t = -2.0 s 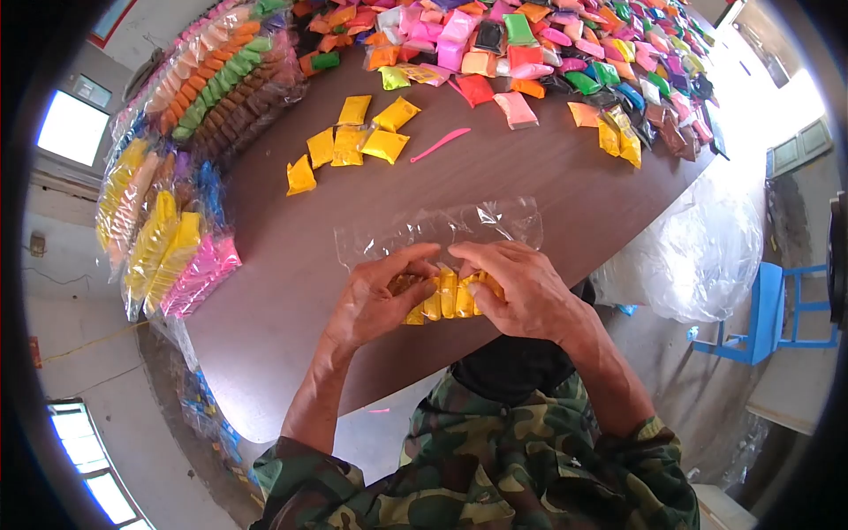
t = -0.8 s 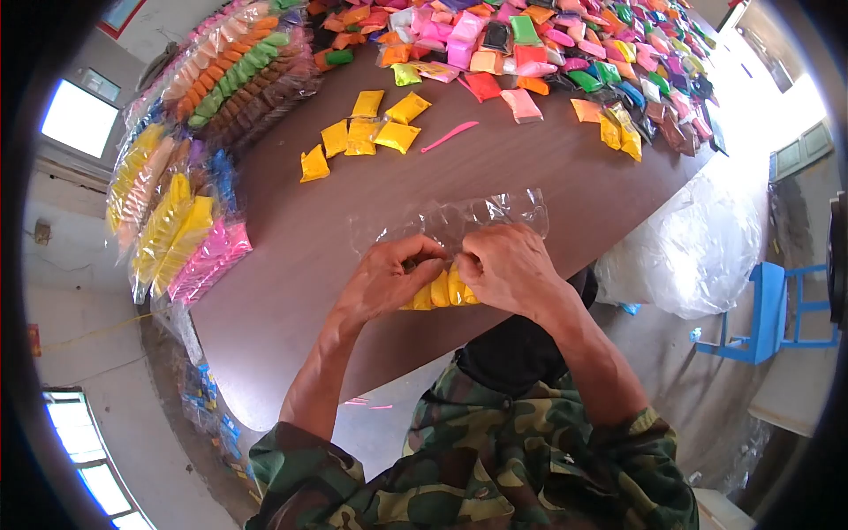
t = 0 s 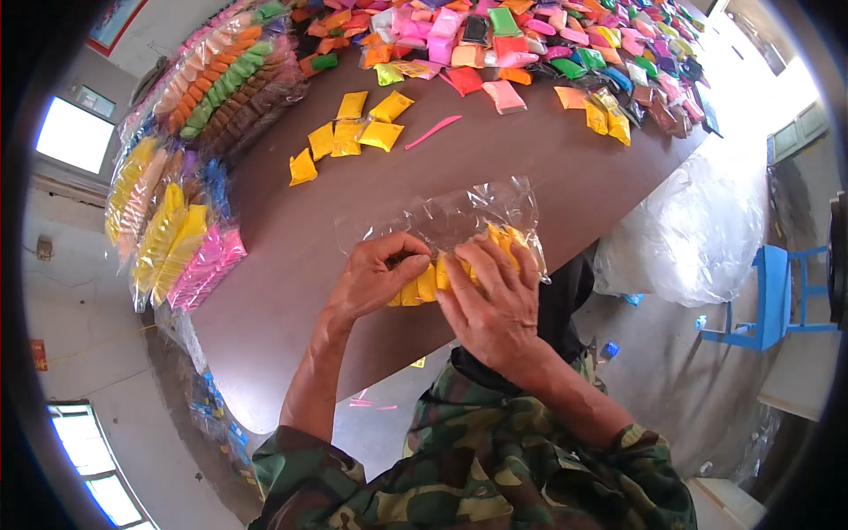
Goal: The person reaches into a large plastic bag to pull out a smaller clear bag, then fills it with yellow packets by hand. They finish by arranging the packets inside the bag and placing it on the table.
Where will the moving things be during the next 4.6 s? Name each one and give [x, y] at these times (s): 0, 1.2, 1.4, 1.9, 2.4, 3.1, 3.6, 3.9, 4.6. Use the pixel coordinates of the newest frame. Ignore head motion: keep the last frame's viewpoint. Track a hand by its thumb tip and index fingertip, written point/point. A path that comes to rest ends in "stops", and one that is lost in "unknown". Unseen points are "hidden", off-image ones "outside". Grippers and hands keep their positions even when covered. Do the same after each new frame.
left hand: [424, 260]/[424, 255] [427, 261]/[423, 258] [425, 259]/[423, 257] [420, 258]/[423, 252] [366, 252]/[363, 237] [365, 295]/[354, 278] [358, 303]/[346, 291] [382, 316]/[373, 263] [382, 327]/[376, 275]
right hand: [447, 295]/[450, 264] [494, 252]/[490, 237] [501, 246]/[498, 226] [422, 299]/[419, 268] [424, 302]/[414, 275] [419, 304]/[410, 273] [408, 318]/[404, 279] stops

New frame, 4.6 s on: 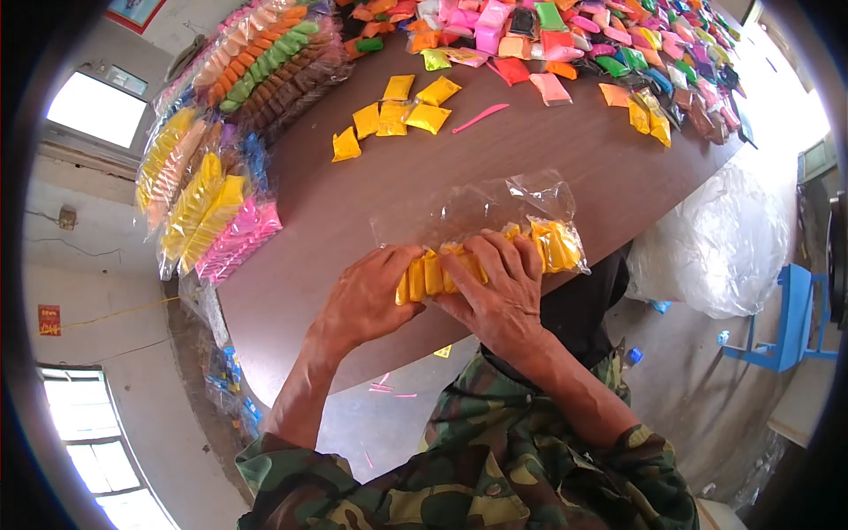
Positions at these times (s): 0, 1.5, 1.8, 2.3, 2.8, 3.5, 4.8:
clear plastic bag of yellow packets: [480, 253] [483, 251] [485, 261] [483, 263] [478, 265] [473, 270] [498, 257]
left hand: [419, 307]/[417, 253] [418, 228]/[412, 219] [414, 264]/[417, 255] [425, 299]/[430, 277] [426, 303]/[429, 281] [424, 301]/[427, 283] [421, 295]/[424, 279]
right hand: [444, 298]/[447, 259] [444, 302]/[438, 277] [444, 296]/[441, 273] [447, 295]/[448, 272] [450, 299]/[459, 271] [512, 270]/[513, 264] [549, 235]/[536, 193]

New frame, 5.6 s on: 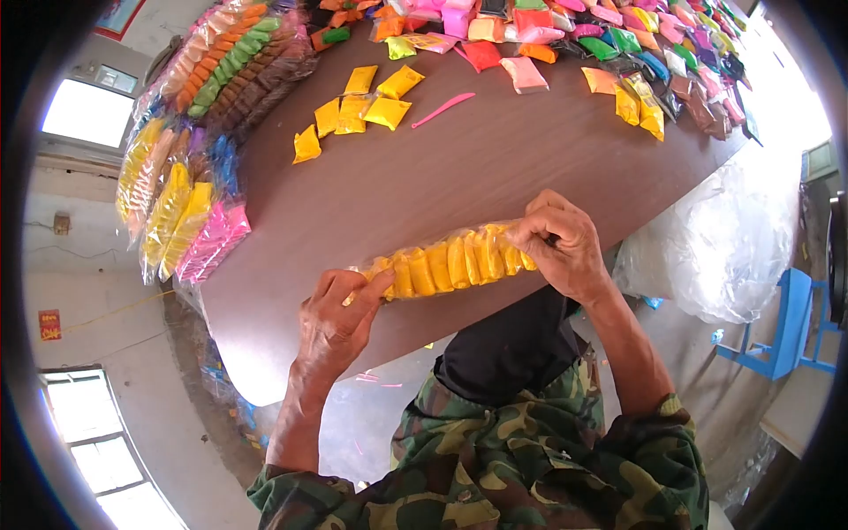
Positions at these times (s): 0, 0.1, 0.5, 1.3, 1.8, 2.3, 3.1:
left hand: [372, 301]/[385, 276] [372, 301]/[385, 280] [383, 306]/[374, 274] [406, 273]/[424, 255] [410, 286]/[438, 259] [414, 301]/[435, 275] [377, 319]/[359, 300]
right hand: [514, 237]/[521, 238] [515, 238]/[520, 240] [516, 237]/[522, 241] [516, 233]/[515, 230] [540, 245]/[528, 247] [541, 296]/[542, 273] [536, 283]/[540, 265]

